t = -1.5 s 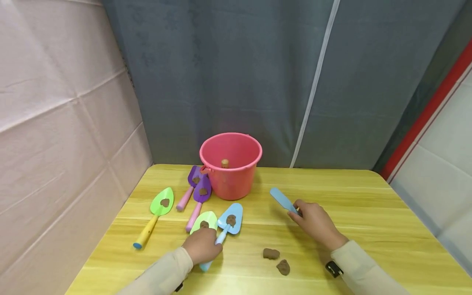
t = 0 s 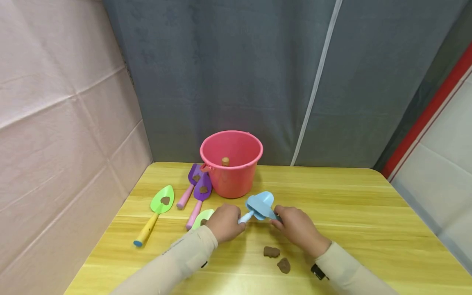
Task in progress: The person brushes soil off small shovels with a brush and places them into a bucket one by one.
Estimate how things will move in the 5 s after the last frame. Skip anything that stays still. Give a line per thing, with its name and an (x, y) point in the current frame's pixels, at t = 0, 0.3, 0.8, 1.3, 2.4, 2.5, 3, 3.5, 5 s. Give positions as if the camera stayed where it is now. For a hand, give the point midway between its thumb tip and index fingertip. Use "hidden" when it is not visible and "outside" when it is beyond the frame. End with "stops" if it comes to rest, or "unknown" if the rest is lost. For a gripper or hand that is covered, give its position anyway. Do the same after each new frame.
blue cleaning brush: (264, 209) (265, 208) (275, 202) (261, 213) (273, 205) (274, 204) (263, 213) (265, 209) (268, 206)
right hand: (274, 223) (275, 222) (283, 215) (270, 225) (281, 218) (282, 217) (272, 225) (276, 221) (276, 220)

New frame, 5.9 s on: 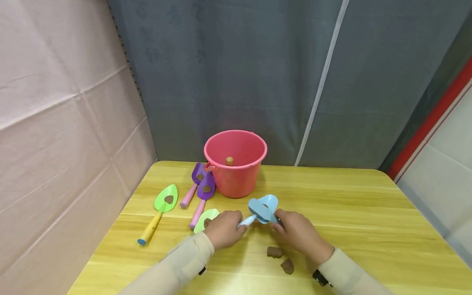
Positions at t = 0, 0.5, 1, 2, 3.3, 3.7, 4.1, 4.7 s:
light blue toy shovel: (255, 216) (256, 215) (255, 218) (255, 217) (251, 218) (252, 216) (248, 217) (240, 209)
blue cleaning brush: (265, 212) (268, 209) (278, 202) (266, 214) (263, 212) (269, 209) (273, 209) (280, 202)
crumbly brown soil clump: (265, 206) (262, 209) (259, 213) hidden hidden hidden hidden (270, 214)
left hand: (244, 230) (244, 230) (242, 232) (243, 231) (239, 231) (240, 231) (234, 233) (226, 220)
right hand: (274, 226) (278, 223) (287, 216) (276, 227) (274, 225) (279, 224) (281, 223) (288, 217)

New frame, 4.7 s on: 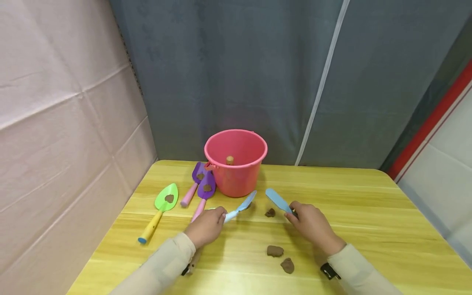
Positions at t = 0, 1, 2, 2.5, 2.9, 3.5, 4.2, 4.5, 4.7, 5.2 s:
light blue toy shovel: (240, 208) (250, 207) (252, 208) (255, 205) (256, 206) (256, 205) (257, 205) (256, 205) stops
blue cleaning brush: (280, 202) (280, 199) (265, 204) (271, 200) (272, 198) (273, 196) (275, 195) (277, 195) (280, 194) (286, 191)
rounded brown soil clump: hidden (257, 199) hidden hidden hidden (262, 196) (262, 197) (266, 191) (266, 188) (271, 189)
left hand: (226, 218) (238, 224) (243, 228) (244, 225) (246, 225) (247, 224) (247, 224) (246, 224) stops
right hand: (289, 216) (287, 213) (274, 217) (278, 214) (280, 213) (281, 211) (283, 210) (285, 209) (287, 208) (295, 206)

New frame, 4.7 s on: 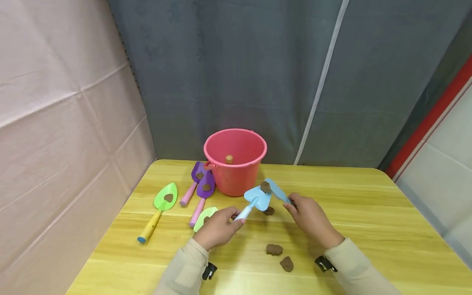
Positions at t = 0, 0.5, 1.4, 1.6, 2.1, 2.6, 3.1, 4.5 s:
blue cleaning brush: (280, 193) (286, 190) (260, 205) (265, 202) (281, 193) (260, 207) (278, 195) (271, 197)
right hand: (286, 207) (294, 205) (271, 218) (275, 215) (287, 207) (271, 219) (286, 208) (278, 212)

